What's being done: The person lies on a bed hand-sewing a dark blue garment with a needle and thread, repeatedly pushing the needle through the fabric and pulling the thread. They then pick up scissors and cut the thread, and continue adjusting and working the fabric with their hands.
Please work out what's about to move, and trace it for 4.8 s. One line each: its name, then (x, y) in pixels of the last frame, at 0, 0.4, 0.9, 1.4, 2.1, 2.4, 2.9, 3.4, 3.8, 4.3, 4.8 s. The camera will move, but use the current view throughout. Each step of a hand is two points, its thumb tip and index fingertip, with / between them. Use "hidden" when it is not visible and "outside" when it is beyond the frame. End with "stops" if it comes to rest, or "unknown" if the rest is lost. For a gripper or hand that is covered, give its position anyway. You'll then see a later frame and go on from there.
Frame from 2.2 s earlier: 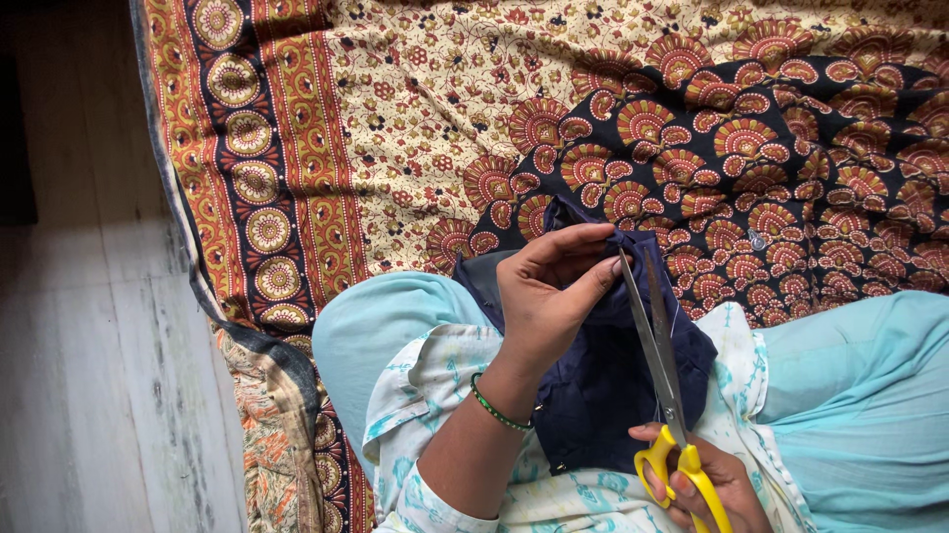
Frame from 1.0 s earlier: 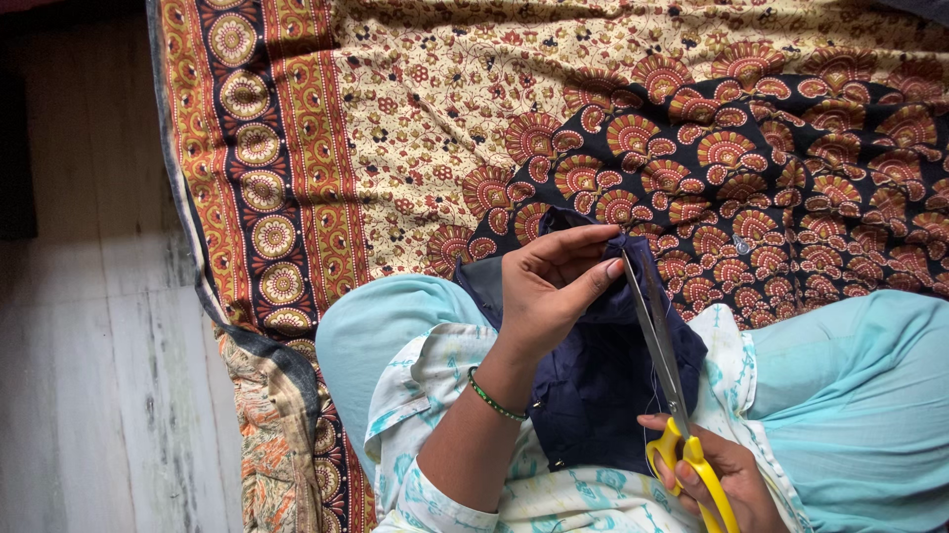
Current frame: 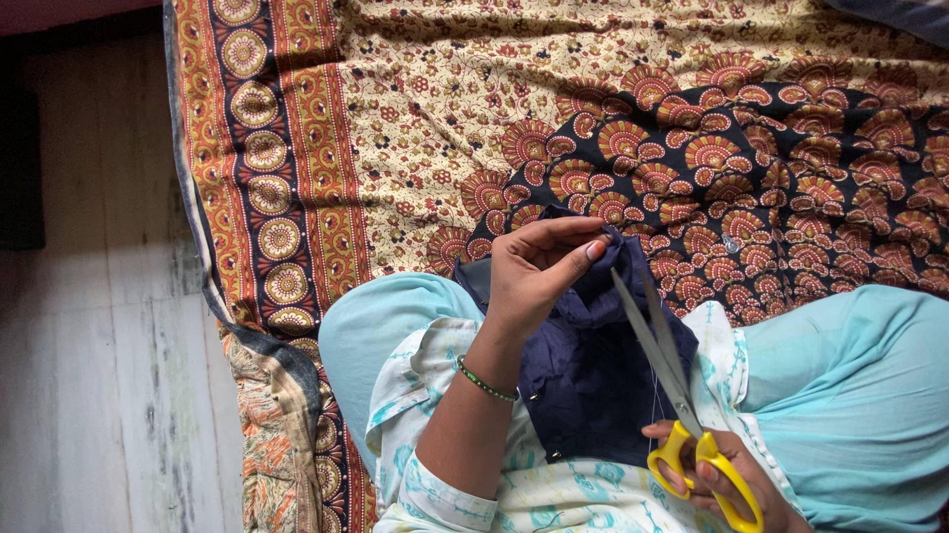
yellow-handled scissors: (682, 406) (677, 387) (660, 392) (623, 453) (571, 441) (576, 429) (577, 424) (557, 431) (550, 438) (537, 433) (522, 427)
dark blue garment: (596, 349) (597, 348) (598, 347) (588, 341) (585, 336) (580, 333) (589, 335) stops
left hand: (592, 251)/(596, 225) (602, 262)/(612, 240) (547, 259)/(549, 245) (426, 411)/(419, 416) (420, 362)/(417, 357) (380, 381)/(375, 375) (421, 361)/(421, 349) (432, 383)/(425, 372) (437, 383)/(428, 374) (456, 391)/(443, 379) (458, 400)/(444, 387)
right hand: (708, 464)/(649, 436) (702, 435)/(644, 418) (690, 445)/(630, 428) (679, 495)/(629, 504) (614, 473)/(571, 470) (619, 465)/(582, 467) (627, 458)/(588, 474) (610, 468)/(568, 480) (591, 480)/(564, 471) (572, 478)/(542, 461) (552, 478)/(526, 455)

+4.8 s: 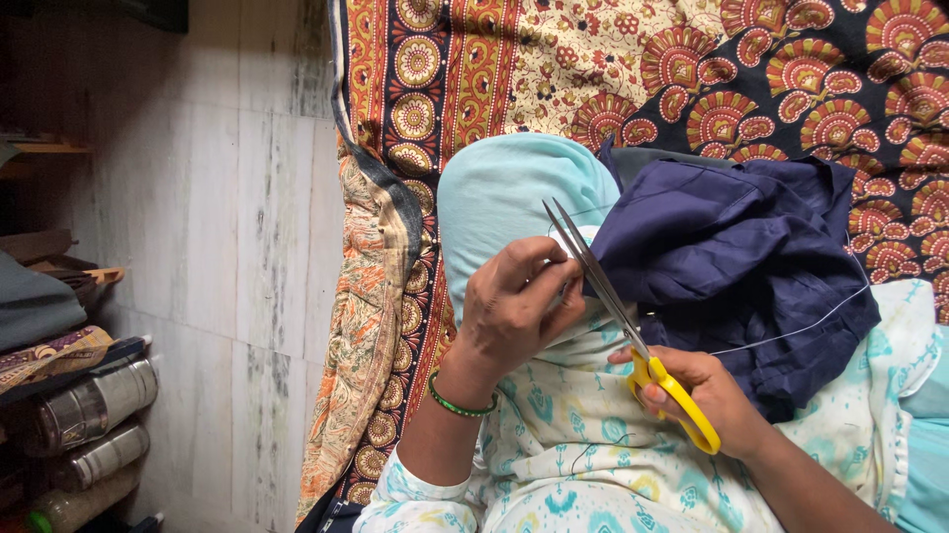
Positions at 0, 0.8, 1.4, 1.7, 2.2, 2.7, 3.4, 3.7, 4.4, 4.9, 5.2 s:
yellow-handled scissors: (635, 336) outside outside outside outside outside outside outside outside (897, 69) (915, 69)
dark blue garment: (734, 269) (722, 252) (718, 259) (747, 255) (705, 268) (714, 274) (718, 279) (720, 280) (731, 311) (717, 292) (715, 275)
left hand: (578, 285)/(569, 266) (454, 191)/(455, 181) (606, 255)/(588, 244) (704, 335)/(721, 322) (738, 426)/(730, 401) (760, 454)/(771, 428) (811, 441)/(810, 420) (838, 433)/(837, 414) (832, 337)/(810, 330) (869, 143)/(854, 143) (798, 111)/(786, 114)
right hand: (639, 394)/(615, 362) (920, 148)/(916, 139) (732, 242)/(734, 228) (703, 362)/(744, 313) (792, 385)/(797, 373) (816, 430)/(880, 423) (879, 410)/(928, 424) (907, 392)/(948, 410) outside (831, 154)/(870, 154) (830, 146)/(824, 151)

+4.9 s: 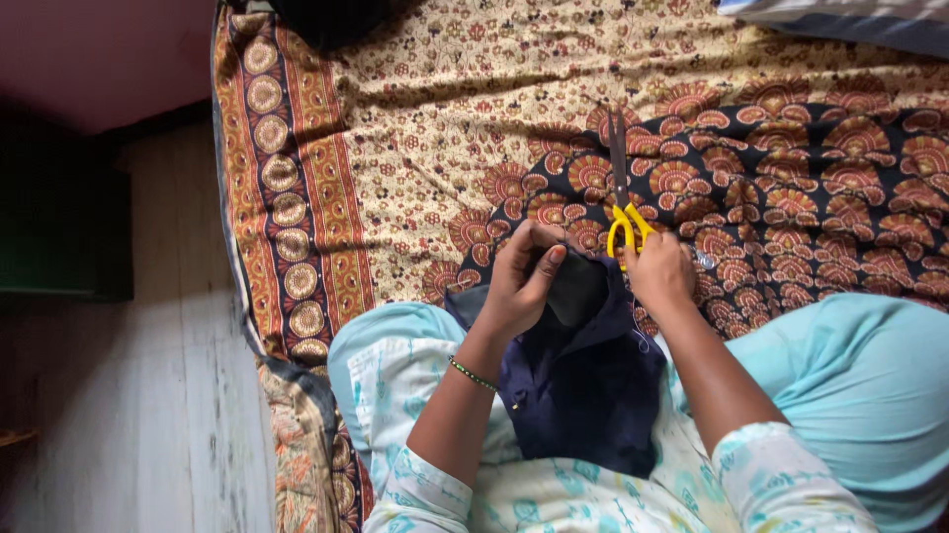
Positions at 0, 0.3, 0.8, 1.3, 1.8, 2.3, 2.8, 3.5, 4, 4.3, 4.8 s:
yellow-handled scissors: (621, 192) (634, 190) (600, 268) (591, 289) (614, 184) (603, 190) stops
dark blue garment: (581, 363) (583, 353) (586, 347) (586, 348) (592, 348) (592, 351) (594, 360) (599, 361) stops
left hand: (565, 248)/(561, 249) (542, 238)/(537, 241) (497, 228)/(499, 227) (497, 231)/(500, 232) (526, 249)/(523, 238) (556, 258)/(552, 224) (568, 259)/(577, 246) (579, 281)/(576, 237) (575, 283)/(560, 235) (573, 276)/(557, 245) (587, 272)/(546, 256)
right hand: (622, 247)/(647, 239) (620, 242)/(625, 245) (646, 319)/(614, 330) (613, 327)/(614, 339) (651, 233)/(661, 213) (593, 269)/(597, 249) (582, 306)/(573, 293) (594, 273)/(594, 258) (630, 238)/(647, 238) (600, 280)/(598, 258) (594, 280)/(604, 265)

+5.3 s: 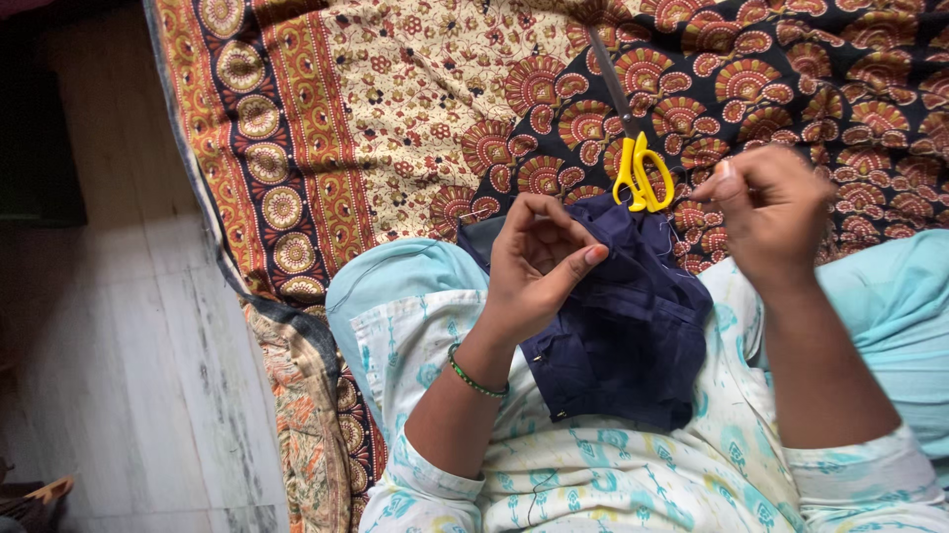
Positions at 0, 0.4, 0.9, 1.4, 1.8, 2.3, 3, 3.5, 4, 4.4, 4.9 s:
sewing needle: hidden hidden hidden hidden (663, 303) (653, 322) (654, 333) (655, 343) (655, 347) (654, 345) hidden
left hand: (595, 254)/(565, 228) (591, 281)/(596, 265) (579, 211)/(538, 230) (556, 246)/(567, 232) (626, 305)/(613, 230) (616, 315)/(622, 289) (622, 322)/(587, 226) (622, 326)/(582, 236) (627, 331)/(604, 240) (627, 326)/(602, 237) (628, 319)/(614, 288)
right hand: (713, 169)/(714, 178) (503, 175)/(506, 161) (483, 197)/(486, 191) (682, 151)/(683, 141) (682, 304)/(688, 301) (657, 325)/(678, 326) (645, 347)/(677, 343) (650, 350)/(666, 348) (647, 356)/(663, 363) (649, 361)/(670, 357) (693, 345)/(727, 334)

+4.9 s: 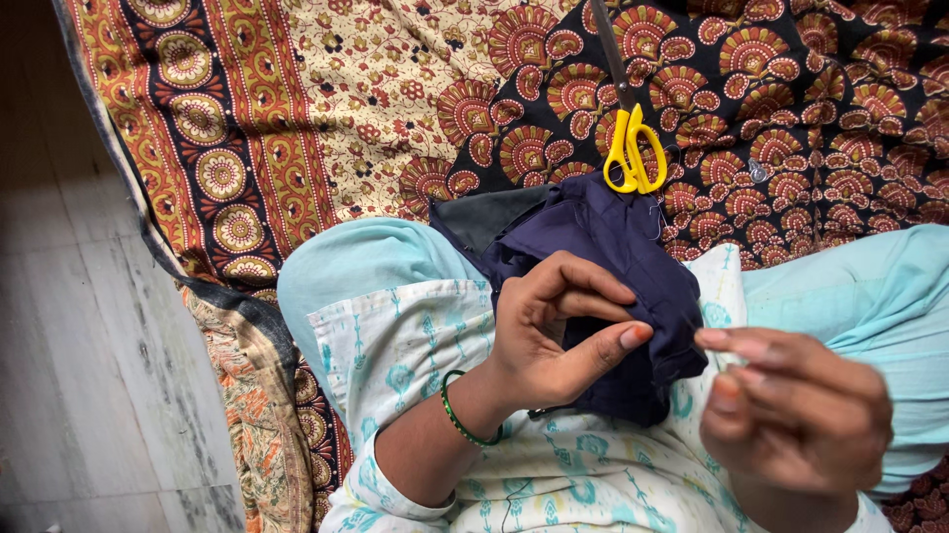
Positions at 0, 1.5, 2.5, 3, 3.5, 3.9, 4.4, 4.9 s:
left hand: (637, 331)/(621, 294) (626, 302)/(577, 256) (631, 277)/(570, 236) (621, 287)/(559, 237) (631, 285)/(577, 219) (606, 284)/(544, 227) (626, 304)/(566, 225) (625, 303)/(559, 260)
right hand: (712, 367)/(751, 356) (722, 286)/(695, 334) (640, 284)/(652, 269) (670, 287)/(690, 262) (642, 285)/(670, 266) (765, 245)/(776, 242) (649, 286)/(669, 279) (739, 201)/(753, 203)

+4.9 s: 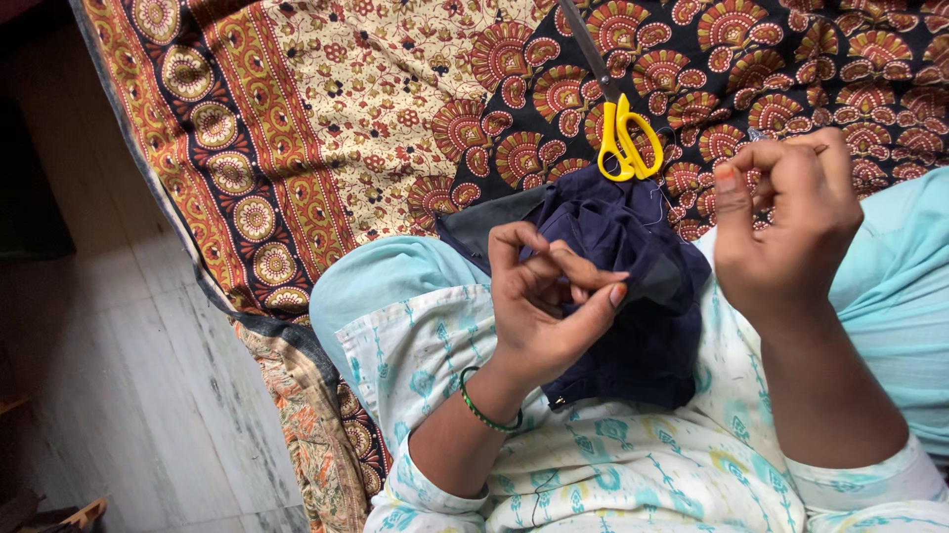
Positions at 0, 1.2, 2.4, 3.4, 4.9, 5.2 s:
dark blue garment: (611, 281) (609, 274) (594, 267) stops
sewing needle: hidden hidden hidden hidden (684, 282) (661, 304)
left hand: (618, 286)/(549, 253) (613, 280)/(571, 227) (598, 283)/(566, 220) (595, 287)/(540, 254) (620, 308)/(611, 288) (620, 304)/(616, 284)
right hand: (722, 173)/(739, 174) (668, 266)/(650, 222) (628, 296)/(627, 259) (648, 290)/(640, 280) (678, 300)/(713, 271) (671, 327)/(678, 297)

